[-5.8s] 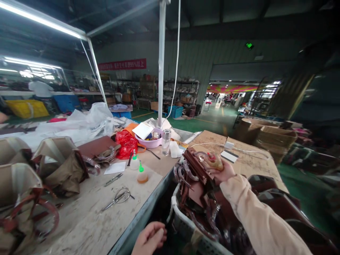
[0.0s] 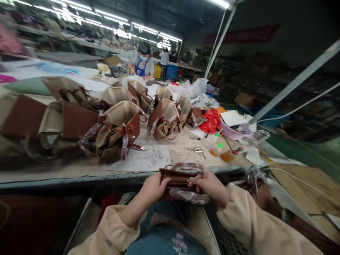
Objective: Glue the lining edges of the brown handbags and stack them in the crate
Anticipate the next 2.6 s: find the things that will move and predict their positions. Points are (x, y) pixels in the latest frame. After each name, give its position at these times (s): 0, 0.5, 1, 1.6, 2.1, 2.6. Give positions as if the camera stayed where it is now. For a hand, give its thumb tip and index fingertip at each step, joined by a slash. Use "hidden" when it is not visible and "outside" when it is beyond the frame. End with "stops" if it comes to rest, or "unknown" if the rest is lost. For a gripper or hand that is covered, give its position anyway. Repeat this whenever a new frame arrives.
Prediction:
brown handbag with plastic-wrapped handles: (182, 184) (171, 187) (177, 194) (185, 209) (191, 214) (191, 212)
left hand: (168, 177)/(167, 178) (187, 201)/(194, 191) unknown
right hand: (191, 178)/(189, 167) (186, 192)/(183, 187) (193, 193)/(191, 196) (205, 203)/(200, 204) (214, 206)/(205, 206) (217, 209)/(211, 213)

